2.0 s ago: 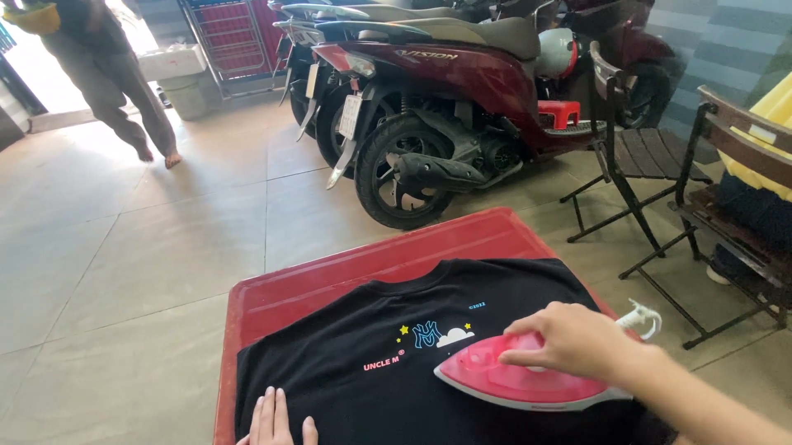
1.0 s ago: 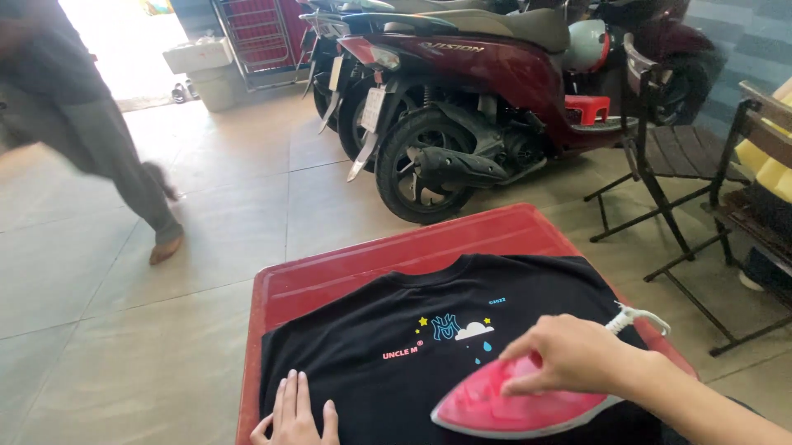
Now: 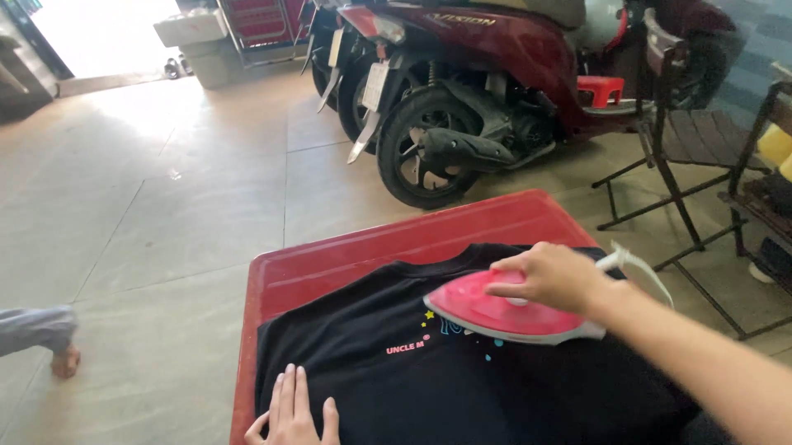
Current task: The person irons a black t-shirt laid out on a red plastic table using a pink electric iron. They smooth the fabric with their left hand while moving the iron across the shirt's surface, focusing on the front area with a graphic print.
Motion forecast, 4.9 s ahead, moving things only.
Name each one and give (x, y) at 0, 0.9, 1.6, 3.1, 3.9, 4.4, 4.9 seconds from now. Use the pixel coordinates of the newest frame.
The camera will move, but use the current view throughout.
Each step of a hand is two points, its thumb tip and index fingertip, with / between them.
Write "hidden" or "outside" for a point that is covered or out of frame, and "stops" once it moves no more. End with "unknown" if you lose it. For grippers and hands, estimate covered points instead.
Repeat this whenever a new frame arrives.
pink electric iron: (510, 305) (508, 286) (442, 282) (430, 333) (419, 324) (461, 314) (525, 290)
right hand: (487, 293)/(493, 275) (483, 273)/(493, 257) (414, 273)/(433, 250) (397, 315)/(416, 295) (386, 301)/(413, 292) (428, 294)/(442, 281) (497, 274)/(508, 257)

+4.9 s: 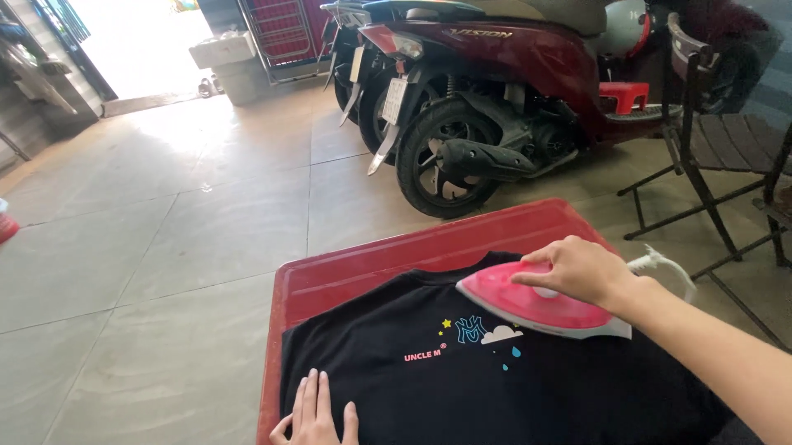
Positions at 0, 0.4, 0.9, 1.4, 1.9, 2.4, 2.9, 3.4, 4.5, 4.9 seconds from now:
pink electric iron: (541, 299) (568, 300) (614, 287) (610, 291) (490, 369) (478, 367) (477, 374) (470, 375) (470, 382) (475, 385)
left hand: (350, 404)/(323, 373) (351, 404)/(324, 371) (351, 409)/(324, 377) (353, 406)/(325, 374) (345, 412)/(340, 378) stops
right hand: (511, 283)/(523, 266) (543, 282)/(543, 272) (577, 261)/(589, 256) (561, 260)/(589, 250) (462, 363)/(470, 337) (450, 359)/(458, 335) (450, 374)/(457, 345) (443, 369)/(452, 345) (445, 349)/(461, 355) (445, 351)/(479, 361)

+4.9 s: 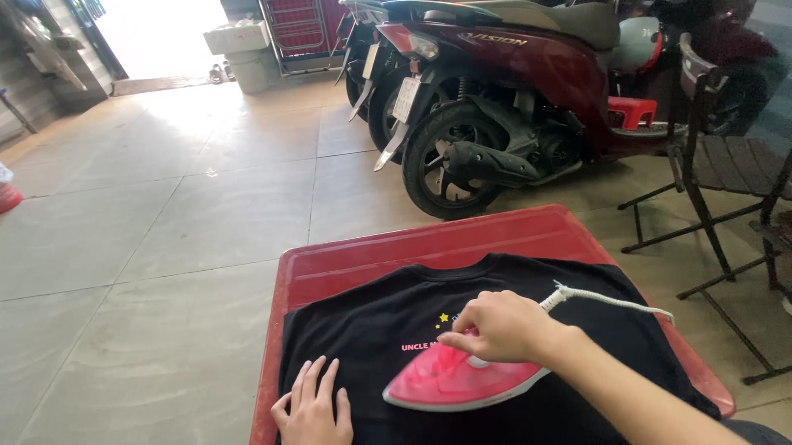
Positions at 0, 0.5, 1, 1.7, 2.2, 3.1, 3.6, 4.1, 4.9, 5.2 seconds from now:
pink electric iron: (467, 372) (469, 375) (464, 368) (470, 375) (463, 384) (435, 400) (420, 395) (437, 393) (391, 406) (392, 415)
left hand: (341, 391)/(335, 360) (340, 390)/(334, 360) (342, 389)/(335, 358) (341, 390)/(336, 360) (340, 391)/(336, 360) (330, 395)/(336, 362) (308, 402)/(330, 370) (300, 409)/(330, 373) (304, 394)/(330, 381) (299, 395)/(325, 379)
right hand: (441, 339)/(472, 351) (443, 348)/(472, 358) (441, 335)/(458, 345) (441, 349)/(473, 358) (435, 354)/(473, 364) (409, 365)/(441, 375) (394, 360)/(411, 368) (413, 387)/(437, 375) (366, 400)/(401, 376) (374, 417)/(389, 384)

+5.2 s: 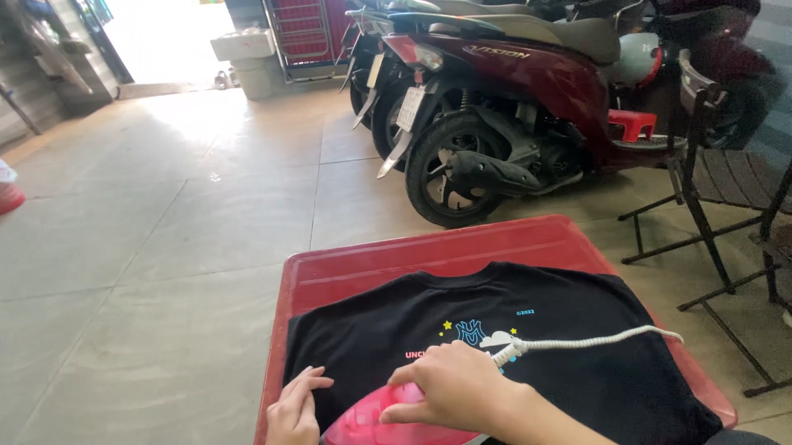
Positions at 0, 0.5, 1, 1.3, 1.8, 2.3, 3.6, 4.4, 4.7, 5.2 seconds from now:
pink electric iron: (398, 418) (427, 416) (464, 382) (478, 348) (496, 310) (483, 318) (484, 318) (480, 324) (478, 322) (458, 321)
left hand: (304, 399)/(330, 383) (305, 392)/(330, 381) (322, 392)/(333, 375) (325, 392)/(333, 376) (350, 391)/(339, 366) (353, 391)/(338, 361) (414, 412)/(392, 368) (381, 398)/(356, 365) stops
right hand: (381, 420)/(395, 388) (399, 439)/(405, 406) (439, 376)/(451, 354) (451, 331)/(461, 316) (475, 287)/(488, 273) (460, 305)/(467, 288) (456, 297)/(468, 285) (454, 297)/(475, 291) (453, 294)/(482, 298) (445, 303)/(431, 278)

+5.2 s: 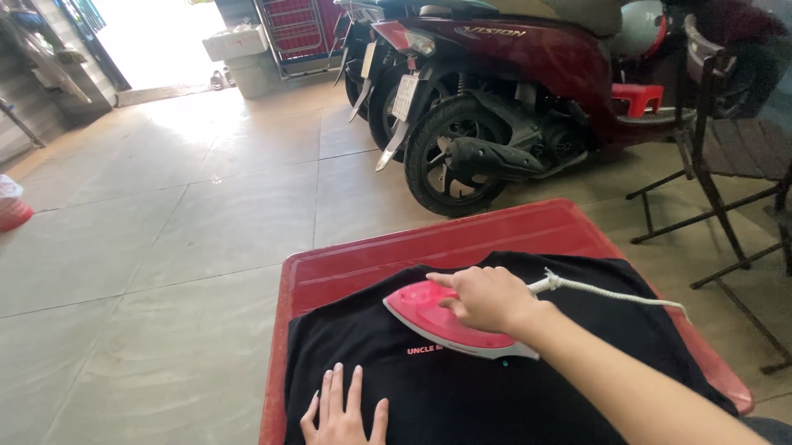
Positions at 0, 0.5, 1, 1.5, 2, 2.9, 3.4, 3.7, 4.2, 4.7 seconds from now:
pink electric iron: (458, 319) (455, 316) (461, 322) (445, 320) (441, 314) (414, 321) (399, 324) (393, 327) (391, 325) (544, 299)
right hand: (443, 301)/(428, 275) (435, 294)/(430, 266) (460, 307)/(446, 285) (439, 300)/(435, 288) (433, 287)/(434, 265) (409, 300)/(402, 276) (394, 299)/(387, 277) (389, 305)/(378, 286) (386, 304)/(379, 280) (520, 279)/(539, 261)

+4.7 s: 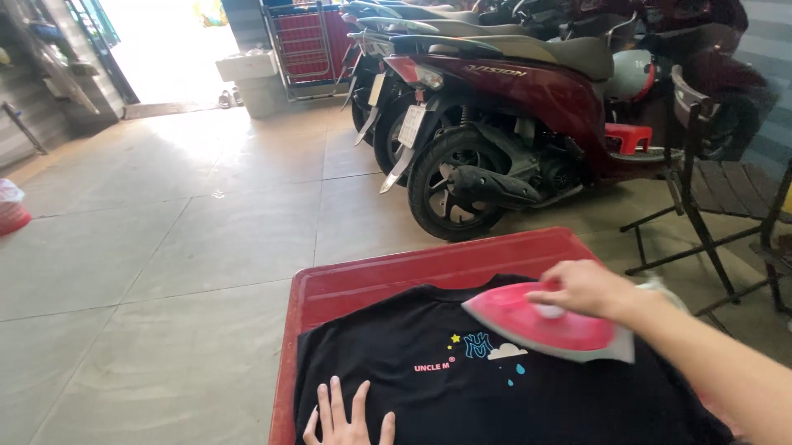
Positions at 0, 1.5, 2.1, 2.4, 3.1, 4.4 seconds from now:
pink electric iron: (548, 320) (663, 303) (651, 327) (677, 314) (593, 321) (501, 318)
right hand: (527, 299)/(544, 283) (647, 267)/(646, 284) (620, 288)/(632, 302) (639, 272)/(670, 297) (567, 291)/(588, 280) (476, 295)/(499, 295)

